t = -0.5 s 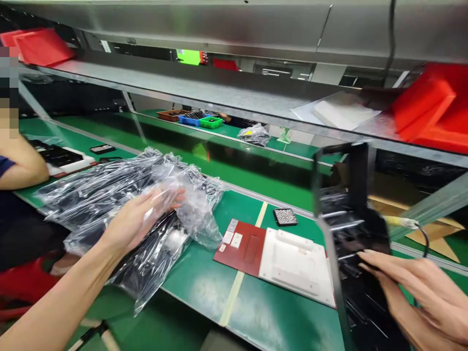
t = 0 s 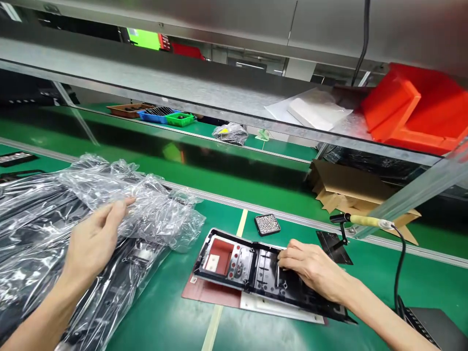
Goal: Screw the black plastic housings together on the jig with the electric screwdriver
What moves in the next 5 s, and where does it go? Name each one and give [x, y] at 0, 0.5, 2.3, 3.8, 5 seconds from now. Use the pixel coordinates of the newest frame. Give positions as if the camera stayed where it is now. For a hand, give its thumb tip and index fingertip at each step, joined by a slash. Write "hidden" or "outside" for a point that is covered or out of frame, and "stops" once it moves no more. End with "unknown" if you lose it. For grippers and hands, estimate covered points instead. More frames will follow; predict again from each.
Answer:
black plastic housing: [271, 274] [259, 272] [251, 270] stops
clear plastic bag: [135, 203] [153, 204] stops
yellow-handled corded electric screwdriver: [364, 220] [364, 220] [364, 220] hidden [325, 264]
left hand: [126, 204]/[134, 200] [162, 273]/[169, 262] [272, 221]/[272, 226] [294, 282]/[296, 285] [262, 274]/[273, 267]
right hand: [289, 263]/[282, 271] [271, 259]/[271, 270] unknown

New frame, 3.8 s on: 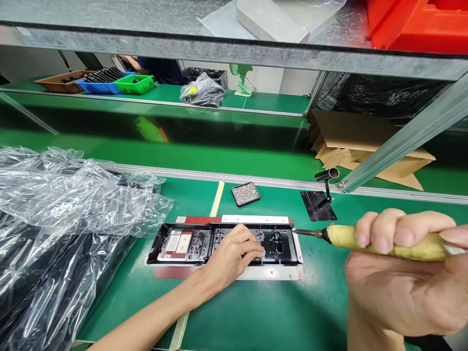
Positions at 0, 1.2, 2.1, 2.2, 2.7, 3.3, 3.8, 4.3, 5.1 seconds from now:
yellow-handled corded electric screwdriver: hidden [279, 239] [268, 235] [267, 241] [273, 243] [277, 240] [273, 244] [278, 243] [279, 244]
left hand: [263, 252]/[266, 254] [228, 249]/[237, 242] [227, 249]/[234, 243] [226, 247]/[233, 242] [238, 191]/[241, 194] [248, 187]/[246, 193] [243, 193]/[244, 197] [243, 199]/[248, 200] [254, 228]/[255, 232]

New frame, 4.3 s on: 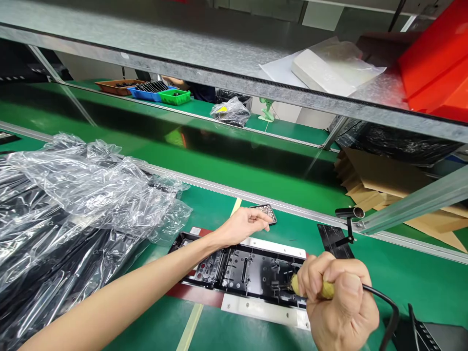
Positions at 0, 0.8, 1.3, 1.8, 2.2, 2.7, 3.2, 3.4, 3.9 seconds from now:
left hand: [268, 224]/[271, 225] [275, 258]/[275, 262] [280, 265]/[281, 268] [266, 261]/[282, 267] [265, 258]/[280, 265] [257, 209]/[259, 213] [264, 213]/[262, 219] [263, 212]/[261, 219] [256, 213]/[257, 218]

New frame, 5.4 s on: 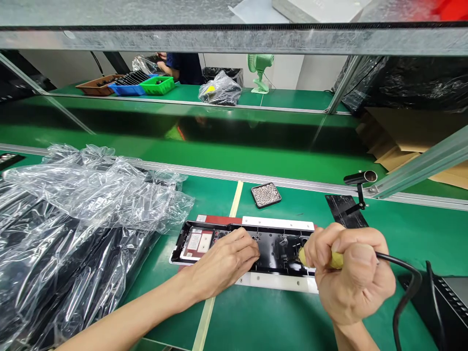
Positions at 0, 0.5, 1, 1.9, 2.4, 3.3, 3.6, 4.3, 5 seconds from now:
left hand: [258, 260]/[262, 261] [253, 264]/[263, 260] [253, 242]/[261, 240] [263, 197]/[260, 203] [256, 209]/[257, 210] [246, 227]/[247, 230] [256, 235]/[258, 240] [256, 239]/[260, 241] [248, 244]/[259, 237]

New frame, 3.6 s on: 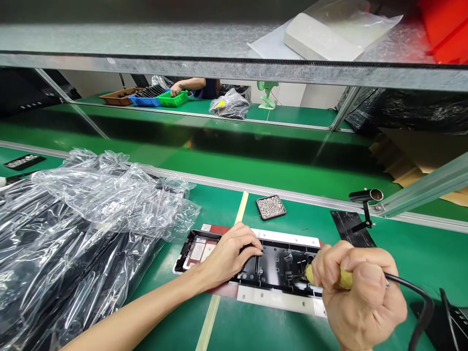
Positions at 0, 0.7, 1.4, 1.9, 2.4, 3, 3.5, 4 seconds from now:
yellow-handled corded electric screwdriver: [336, 278] [335, 277] [334, 277] [323, 282] [316, 283] [332, 289] [337, 290] [334, 285]
left hand: [261, 248]/[263, 254] [261, 252]/[266, 254] [253, 257]/[265, 250] [252, 258]/[260, 254] [247, 261]/[255, 257] [250, 265]/[260, 261] [277, 265]/[285, 263] [326, 245]/[351, 277]
right hand: [362, 255]/[349, 273] [363, 257]/[350, 274] [365, 258]/[348, 273] [361, 263]/[338, 252] [338, 250]/[316, 277] [356, 253]/[342, 286] [351, 251]/[332, 282] [344, 252]/[322, 269]

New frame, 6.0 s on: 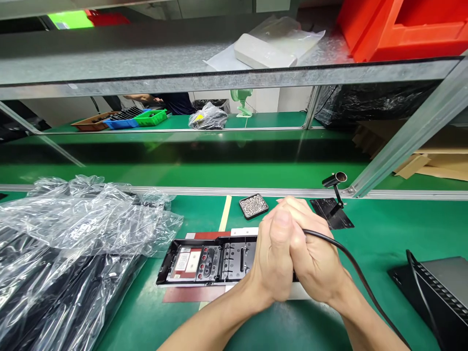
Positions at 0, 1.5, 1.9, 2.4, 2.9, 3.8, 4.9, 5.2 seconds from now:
right hand: [284, 217]/[284, 241] [280, 214]/[283, 239] [282, 216]/[277, 236] [285, 215]/[282, 236] [282, 217]/[281, 238] [282, 218]/[277, 235] stops

